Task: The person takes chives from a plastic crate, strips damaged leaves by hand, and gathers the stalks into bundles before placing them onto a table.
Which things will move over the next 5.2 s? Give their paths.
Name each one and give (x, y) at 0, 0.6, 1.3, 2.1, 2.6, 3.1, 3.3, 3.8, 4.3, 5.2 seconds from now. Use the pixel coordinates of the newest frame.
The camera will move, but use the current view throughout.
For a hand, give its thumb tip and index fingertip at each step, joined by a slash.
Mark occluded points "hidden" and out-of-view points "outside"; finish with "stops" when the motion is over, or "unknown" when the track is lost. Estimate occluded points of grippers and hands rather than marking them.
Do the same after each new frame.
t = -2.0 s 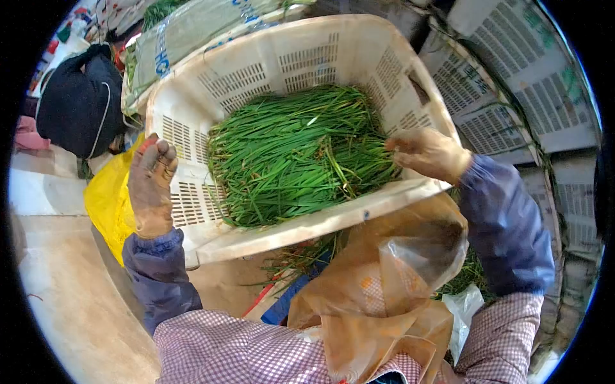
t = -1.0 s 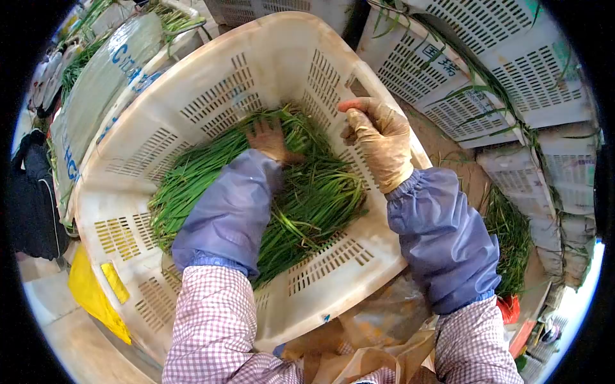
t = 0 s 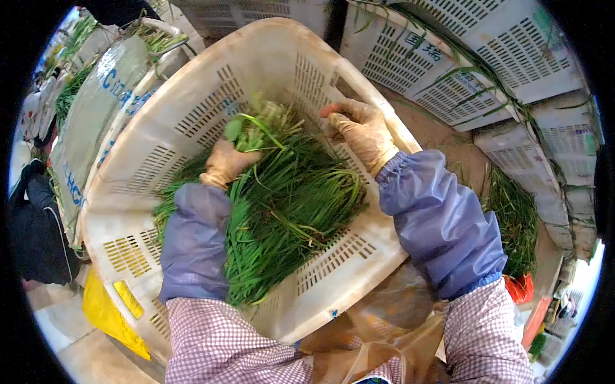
large bunch of chives: (255, 178) (219, 175) (190, 205) (217, 210) (249, 196) (253, 197) (251, 203) (373, 270) (512, 328) (502, 364)
left hand: (258, 155)/(246, 138) (213, 170)/(200, 138) (184, 184)/(196, 165) (178, 175)/(180, 165) (231, 158)/(231, 140) (231, 166)/(232, 148) (237, 165)/(241, 144) (251, 167)/(263, 151) (320, 139)/(323, 110) (328, 219)/(323, 152)
right hand: (330, 117)/(325, 116) (262, 113)/(272, 112) (163, 189)/(168, 153) (199, 195)/(197, 173) (218, 172)/(219, 149) (225, 160)/(231, 139) (219, 165)/(221, 147) (571, 180)/(555, 142) unknown

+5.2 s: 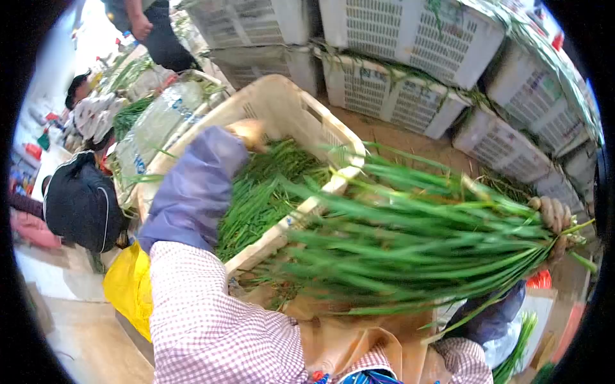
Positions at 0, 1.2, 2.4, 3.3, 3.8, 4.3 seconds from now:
large bunch of chives: (428, 240) (445, 284) (408, 244) (402, 185) (423, 144) (331, 217)
loose chive leaf scraps: hidden (463, 219) (463, 219) (493, 215) (501, 229) (501, 229)
left hand: (271, 138)/(273, 118) (461, 261)/(459, 234) (433, 242)/(425, 243) (412, 217)/(404, 219) (411, 216)/(404, 201) (303, 299)/(318, 278)
right hand: (562, 241)/(562, 228) (519, 242)/(512, 215) (419, 219)/(403, 231) (488, 209)/(494, 205) (465, 212)/(438, 190) (437, 182)/(434, 184)

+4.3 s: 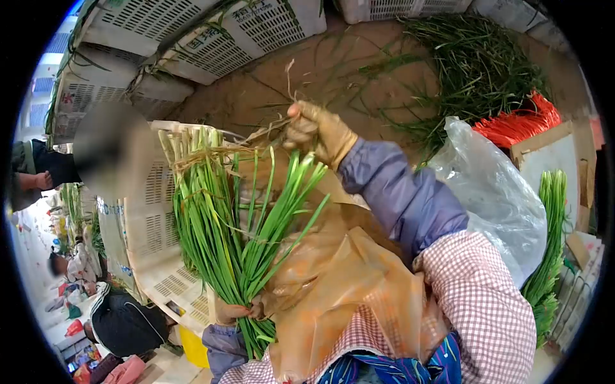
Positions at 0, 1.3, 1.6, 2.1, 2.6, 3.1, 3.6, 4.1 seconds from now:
small bunch of cleaned chives: hidden hidden hidden (364, 201) (362, 200) (368, 171) (372, 185) (396, 128)
left hand: (247, 314)/(254, 285) (251, 306)/(265, 281) (251, 306)/(266, 282) (252, 307)/(268, 284) (251, 307)/(267, 284) (253, 303)/(267, 277) stops
right hand: (300, 104)/(294, 113) (354, 148)/(345, 164) (334, 175)/(319, 179) (331, 152)/(327, 156) (346, 147)/(339, 149) (369, 114)/(361, 120) (346, 151)/(335, 156) (416, 86)/(410, 89)

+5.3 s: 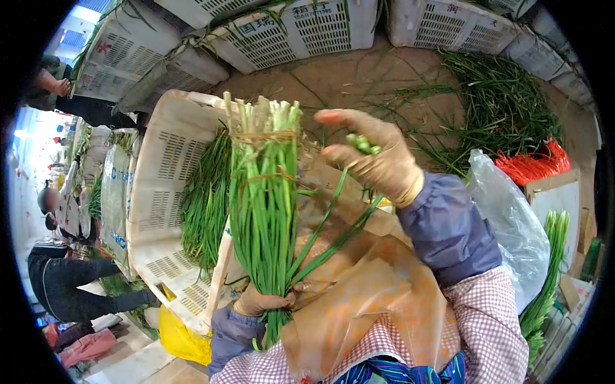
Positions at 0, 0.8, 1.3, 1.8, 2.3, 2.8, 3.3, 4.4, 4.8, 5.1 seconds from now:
small bunch of cleaned chives: (367, 158) (432, 134) (355, 188) (384, 173) (414, 153) (358, 197) (369, 195) (405, 148) (384, 174) (395, 151)
right hand: (326, 157)/(325, 120) (413, 111)/(421, 97) (318, 172)/(317, 169) (346, 157)/(346, 148) (402, 105)/(401, 109) (324, 199)/(326, 191) (333, 182)/(334, 178) (396, 130)/(396, 125) (349, 185)/(329, 165) (347, 187)/(328, 176)

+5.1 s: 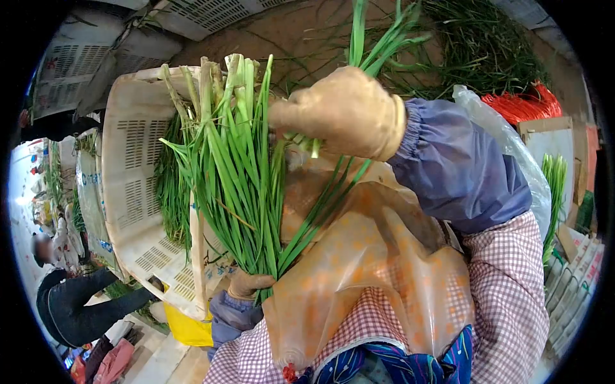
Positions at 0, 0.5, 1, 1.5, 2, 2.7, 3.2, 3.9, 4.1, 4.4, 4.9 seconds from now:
small bunch of cleaned chives: (360, 77) (360, 105) (351, 131) (360, 147) (404, 87) (352, 138) (415, 70) (368, 129) (427, 70) (342, 136) (408, 60)
left hand: (269, 282)/(275, 252) (274, 290)/(274, 266) (268, 287)/(271, 257) unknown
right hand: (304, 129)/(278, 119) (304, 143)/(294, 142) (327, 105)/(325, 98) (319, 129)/(307, 126) (446, 23)/(441, 25) (301, 103)/(300, 112) (467, 14)/(450, 23) (328, 115)/(327, 117) (395, 40)/(403, 32) (280, 96)/(280, 101) (357, 26)/(360, 26)

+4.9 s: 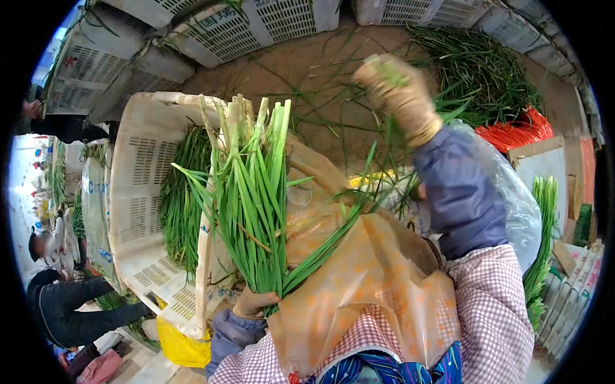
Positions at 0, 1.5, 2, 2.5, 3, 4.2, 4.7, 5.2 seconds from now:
small bunch of cleaned chives: (404, 106) (372, 157) (341, 174) (374, 141) (360, 172) (339, 168) (352, 173) (413, 106)
right hand: (362, 76)/(364, 75) (332, 99)/(335, 100) (298, 151)/(290, 148) (337, 125)/(338, 118) (328, 142)/(326, 145) (291, 154)/(289, 151) (308, 165)/(308, 161) (366, 93)/(363, 77)

